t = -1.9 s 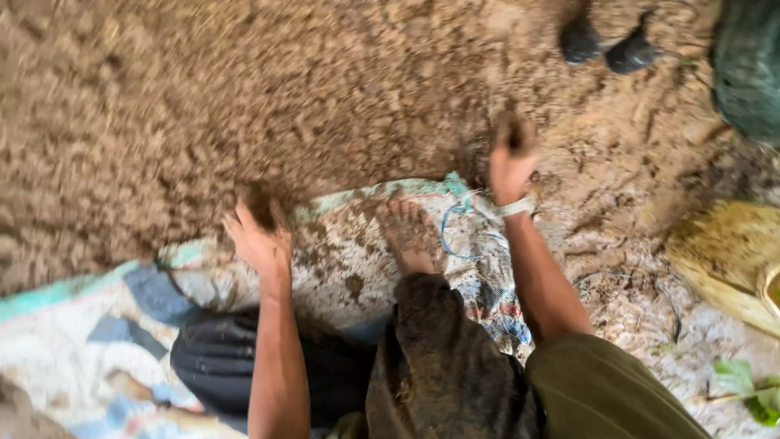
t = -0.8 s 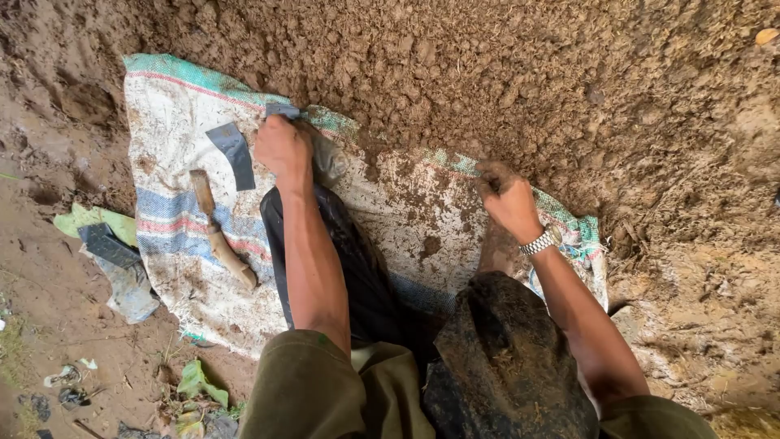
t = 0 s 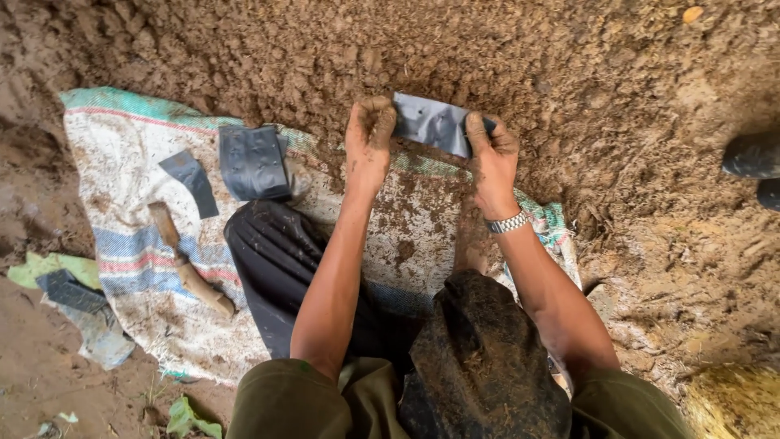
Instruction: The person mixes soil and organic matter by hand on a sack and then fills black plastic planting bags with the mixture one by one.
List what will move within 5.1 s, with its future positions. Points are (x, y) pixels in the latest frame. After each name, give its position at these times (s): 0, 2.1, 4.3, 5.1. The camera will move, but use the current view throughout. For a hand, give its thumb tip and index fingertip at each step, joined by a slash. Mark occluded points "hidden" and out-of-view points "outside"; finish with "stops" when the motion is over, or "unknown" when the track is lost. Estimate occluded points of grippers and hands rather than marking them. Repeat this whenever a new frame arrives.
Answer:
black plastic planting bag: (434, 124) (493, 108) (359, 223) (313, 130)
left hand: (391, 104)/(389, 107) (469, 93)/(453, 140) (304, 227)/(335, 189) (305, 100)/(304, 109)
right hand: (469, 115)/(461, 127) (501, 70)/(504, 118) (394, 204)/(395, 221) (327, 103)/(334, 121)

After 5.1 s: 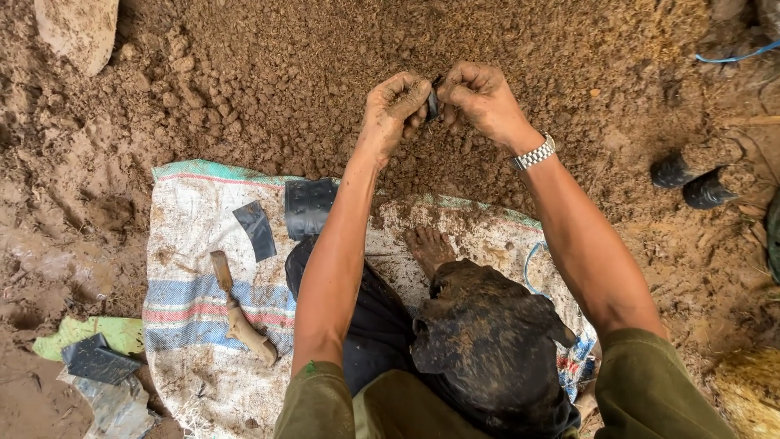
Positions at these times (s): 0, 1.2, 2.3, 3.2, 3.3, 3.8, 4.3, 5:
black plastic planting bag: (433, 102) (434, 88) (435, 104) (425, 138) (424, 141) (396, 169) (417, 163) (427, 189)
left hand: (430, 86)/(424, 96) (428, 88)/(431, 93) (427, 103)/(429, 106) (423, 140)/(421, 122) (415, 145)/(413, 131) (391, 165)/(390, 152) (407, 147)/(406, 149) (417, 187)/(417, 169)
right hand: (437, 92)/(441, 101) (435, 82)/(436, 86) (441, 101)/(443, 105) (438, 125)/(439, 122) (437, 122)/(440, 120) (495, 68)/(455, 84) (467, 86)/(430, 102) (470, 119)/(437, 136)

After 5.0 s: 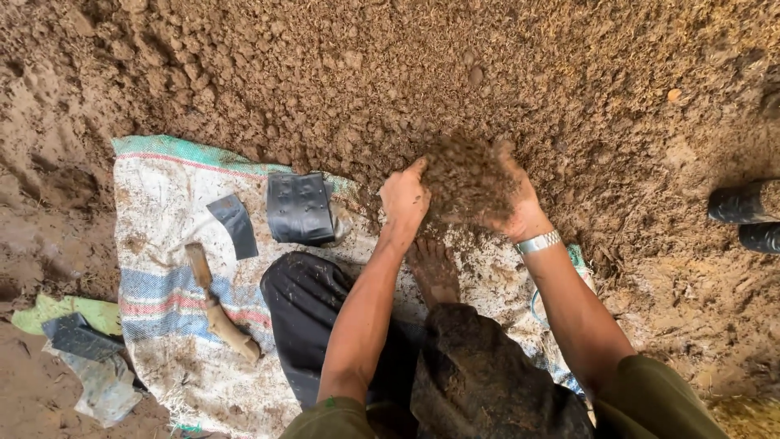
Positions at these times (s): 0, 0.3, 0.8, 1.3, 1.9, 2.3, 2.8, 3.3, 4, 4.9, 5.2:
black plastic planting bag: (436, 195) (446, 199) (439, 192) (430, 187) (428, 206) (448, 195) (452, 196) (459, 196) (423, 197) (451, 201) (448, 209)
left hand: (424, 192)/(428, 169) (430, 200)/(431, 174) (420, 182)/(420, 164) (410, 180)/(415, 171) (411, 203)/(420, 196) (435, 184)/(441, 179) (438, 183)/(446, 171) (439, 184)/(443, 173) (424, 198)/(430, 190) (431, 192)/(437, 181) (427, 203)/(434, 188)
right hand: (503, 145)/(455, 154) (455, 187)/(453, 189) (451, 183)/(459, 182) (457, 182)/(457, 197) (474, 152)/(450, 161) (478, 129)/(449, 123) (491, 191)/(472, 182) (475, 198)/(470, 180) (507, 149)/(450, 168) (483, 161)/(458, 175) (463, 202)/(459, 200)

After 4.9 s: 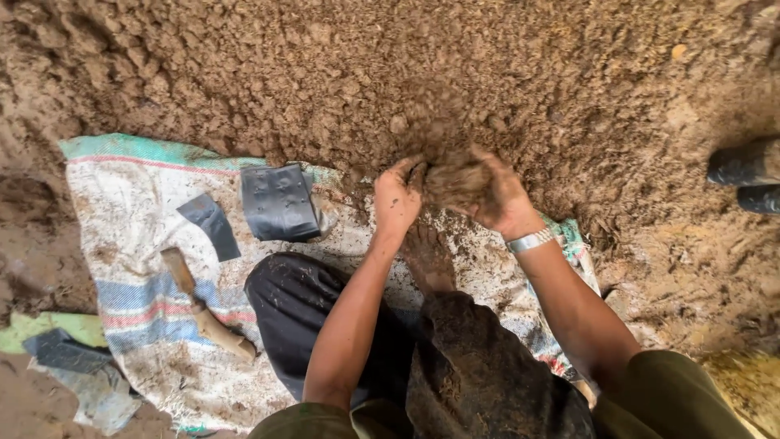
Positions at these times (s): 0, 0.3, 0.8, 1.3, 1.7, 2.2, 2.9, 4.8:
black plastic planting bag: (440, 185) (437, 194) (437, 191) (430, 194) (433, 188) (438, 187) (441, 189) (426, 197)
left hand: (419, 177)/(424, 164) (415, 187)/(421, 171) (421, 190)/(430, 176) (421, 189)/(422, 176) (419, 207)/(421, 185) (426, 217)/(425, 194) (427, 213)/(426, 188) (408, 208)/(420, 189)
right hand: (473, 142)/(447, 157) (454, 188)/(449, 183) (436, 184)/(448, 175) (427, 183)/(427, 171) (429, 186)/(427, 163) (435, 191)/(427, 167) (449, 176)/(445, 168) (473, 97)/(433, 116)

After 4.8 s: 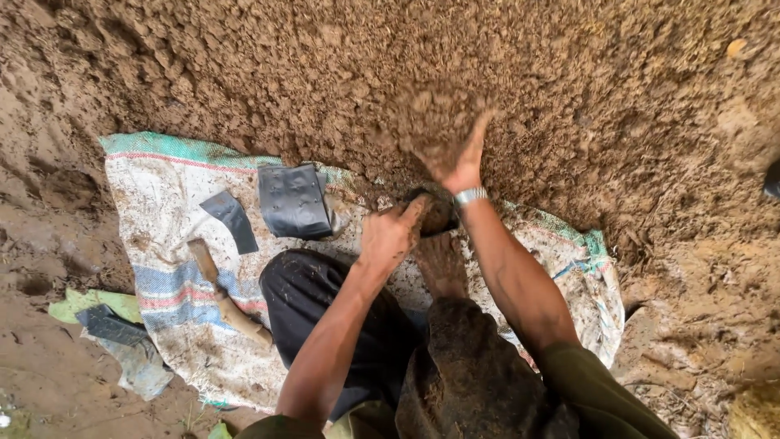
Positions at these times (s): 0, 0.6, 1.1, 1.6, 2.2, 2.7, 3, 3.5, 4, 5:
black plastic planting bag: (433, 211) (447, 188) (453, 198) (449, 198) (454, 191) (452, 192) (452, 192) (454, 188) (451, 194) (446, 195)
left hand: (417, 219)/(430, 200) (431, 180)/(432, 176) (429, 187)/(434, 172) (423, 201)/(433, 187) (426, 191)/(433, 174) (427, 110)/(403, 81) (432, 151)/(421, 111) (435, 190)/(436, 175) (434, 199)/(432, 186) (437, 222)/(436, 190)
right hand: (492, 106)/(452, 121) (508, 102)/(464, 115) (468, 181)/(457, 178) (462, 196)/(471, 179) (471, 184)/(473, 173) (443, 66)/(428, 71) (512, 114)/(482, 108) (483, 172)/(487, 160) (465, 196)/(471, 190) (447, 215)/(441, 177)

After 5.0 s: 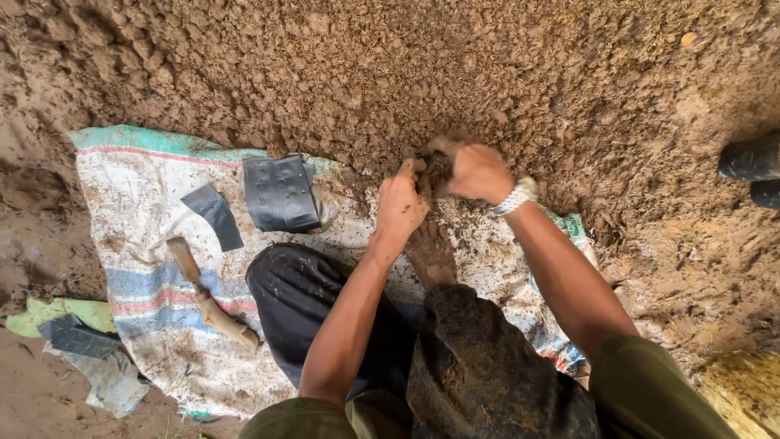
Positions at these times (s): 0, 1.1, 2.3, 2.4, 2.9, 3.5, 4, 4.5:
left hand: (426, 205)/(424, 173) (424, 180)/(418, 160) (424, 164)/(428, 165) (422, 166)/(425, 163) (420, 193)/(420, 168) (420, 194)/(418, 165) (415, 188)/(414, 157) (417, 183)/(417, 165)
right hand: (439, 193)/(430, 158) (429, 170)/(432, 161) (446, 153)/(438, 143) (446, 166)/(436, 158) (455, 178)/(463, 178) (458, 177)/(470, 180) (454, 157)/(452, 164) (439, 173)/(443, 158)

